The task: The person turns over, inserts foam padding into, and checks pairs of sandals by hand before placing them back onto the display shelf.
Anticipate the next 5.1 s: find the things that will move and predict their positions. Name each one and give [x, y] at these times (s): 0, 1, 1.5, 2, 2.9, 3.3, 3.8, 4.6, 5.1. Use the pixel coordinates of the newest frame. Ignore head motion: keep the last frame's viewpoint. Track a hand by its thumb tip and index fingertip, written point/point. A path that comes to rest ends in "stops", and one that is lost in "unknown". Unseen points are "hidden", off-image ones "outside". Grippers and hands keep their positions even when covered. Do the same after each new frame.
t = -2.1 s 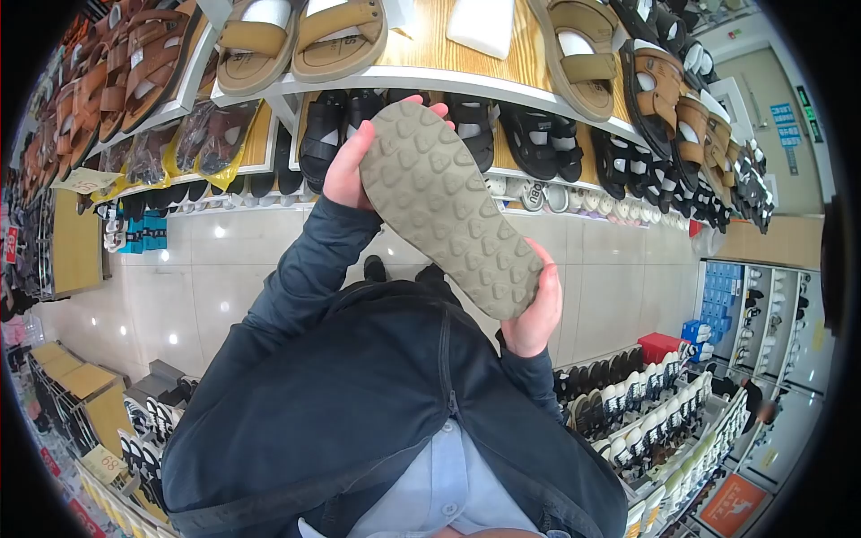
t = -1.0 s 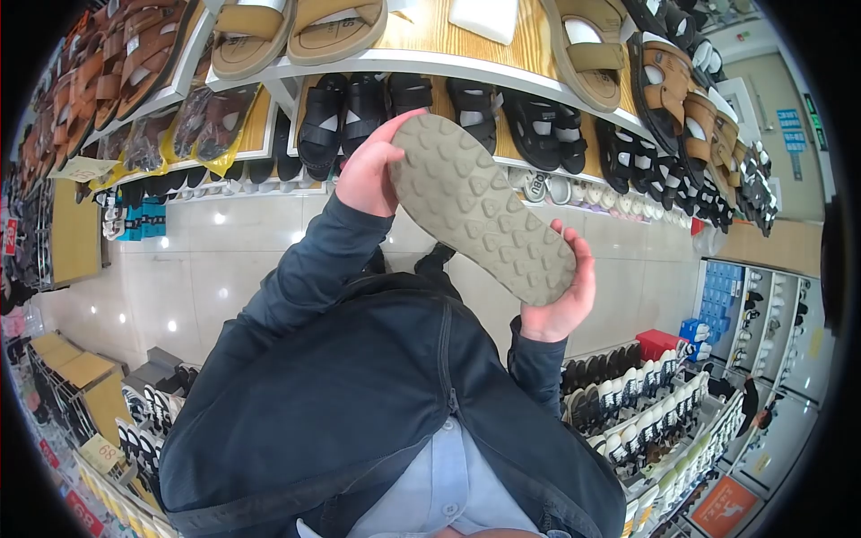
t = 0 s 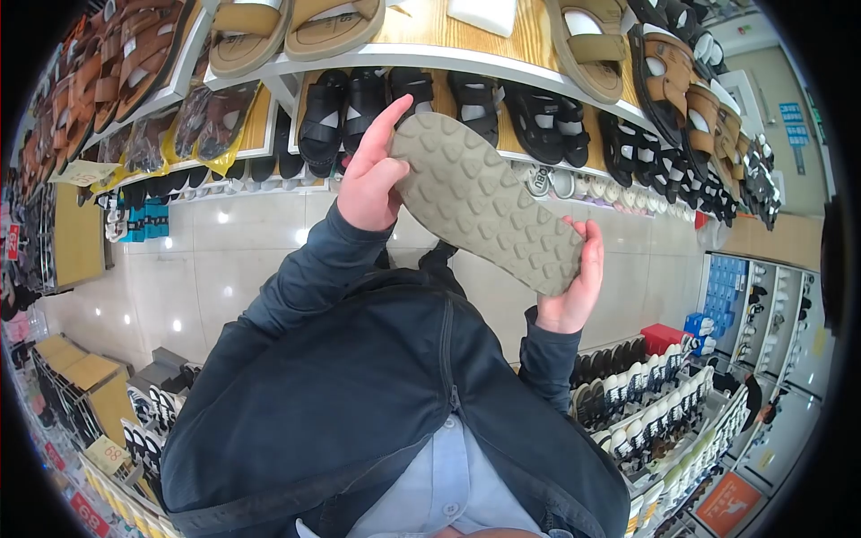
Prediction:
olive tan sandal: [484, 203] [485, 207] [463, 195] [475, 199] [472, 204] [473, 207] [469, 206] [468, 213] [470, 202]
left hand: [399, 174]/[413, 103] [397, 175]/[416, 112] [381, 181]/[403, 101] [375, 163]/[395, 130] [388, 207]/[397, 153] [373, 211]/[385, 117] [369, 200]/[380, 105] [371, 244]/[376, 147] [373, 209]/[379, 140]
right hand: [597, 243]/[586, 220] [598, 243]/[581, 223] [565, 228]/[534, 217] [583, 234]/[570, 234] [591, 229]/[571, 205] [586, 236]/[593, 209] [583, 235]/[589, 207] [588, 240]/[600, 212] [580, 232]/[588, 207]

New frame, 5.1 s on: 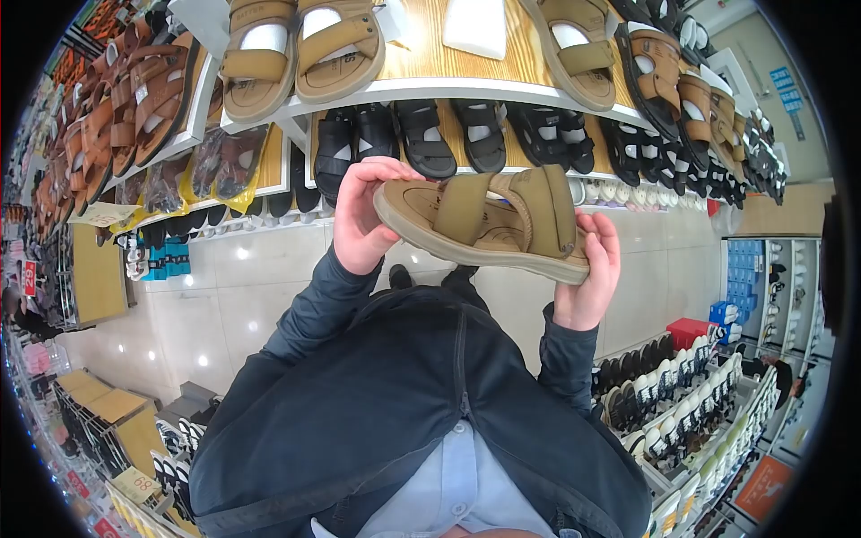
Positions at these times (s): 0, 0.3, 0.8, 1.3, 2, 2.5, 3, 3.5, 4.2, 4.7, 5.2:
olive tan sandal: [484, 223] [479, 226] [477, 225] [473, 219] [436, 201] [431, 204] [509, 192] [565, 192] [560, 189] [501, 181] [390, 185]
left hand: [397, 239]/[395, 174] [376, 230]/[385, 174] [381, 237]/[387, 177] [372, 229]/[383, 161] [343, 199]/[375, 150] [337, 193]/[353, 138] [423, 153]/[440, 116] [492, 154]/[498, 112] [492, 157]/[493, 113] [518, 218]/[521, 168] [415, 250]/[432, 159]
right hand: [591, 238]/[596, 213] [589, 245]/[604, 218] [583, 242]/[595, 214] [582, 239]/[596, 209] [536, 253]/[522, 210] [534, 256]/[502, 225] [580, 251]/[542, 235] [622, 248]/[592, 222] [626, 234]/[594, 210] [603, 227]/[554, 214] [556, 64]/[531, 6]

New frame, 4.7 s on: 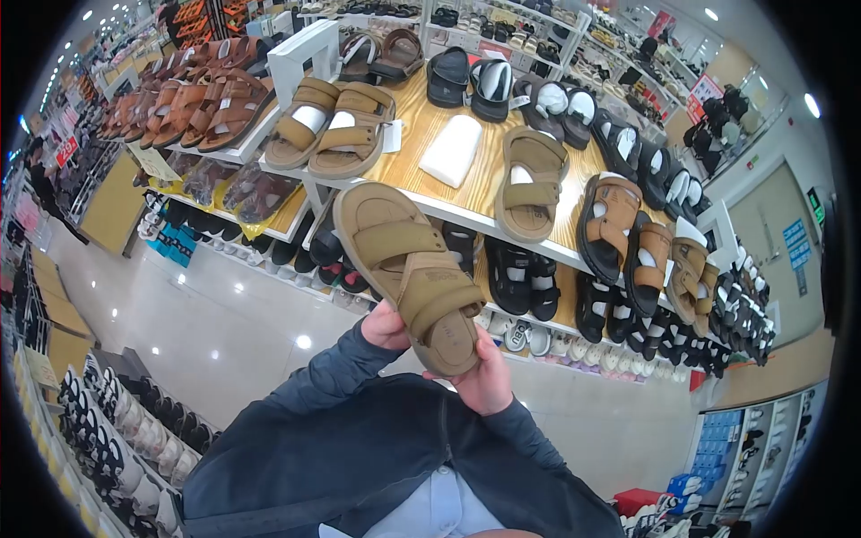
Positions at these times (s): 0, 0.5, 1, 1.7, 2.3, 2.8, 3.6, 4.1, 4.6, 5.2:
olive tan sandal: [409, 273] [327, 243] [284, 239] [305, 236] [322, 251] [325, 245] [365, 221] [406, 197] [424, 184] [433, 150]
white foam padding insert: [452, 151] [452, 151] [438, 148] [391, 283] [357, 271] [358, 273] [399, 227] [408, 205] hidden hidden
left hand: [406, 301]/[437, 273] [320, 287]/[364, 239] [274, 278]/[315, 239] [304, 280]/[340, 235] [331, 299]/[359, 254] [326, 294]/[366, 246] [407, 246]/[408, 231] [389, 193]/[407, 166] [385, 252]/[386, 205] [381, 244]/[394, 187]
right hand: [485, 334]/[451, 316] [470, 189]/[457, 141] [466, 141]/[442, 114] [394, 300]/[396, 251] [351, 305]/[383, 254] [390, 311]/[405, 278] [418, 245]/[447, 207] [431, 181]/[461, 145] [447, 173]/[467, 139] [452, 127]/[471, 101]

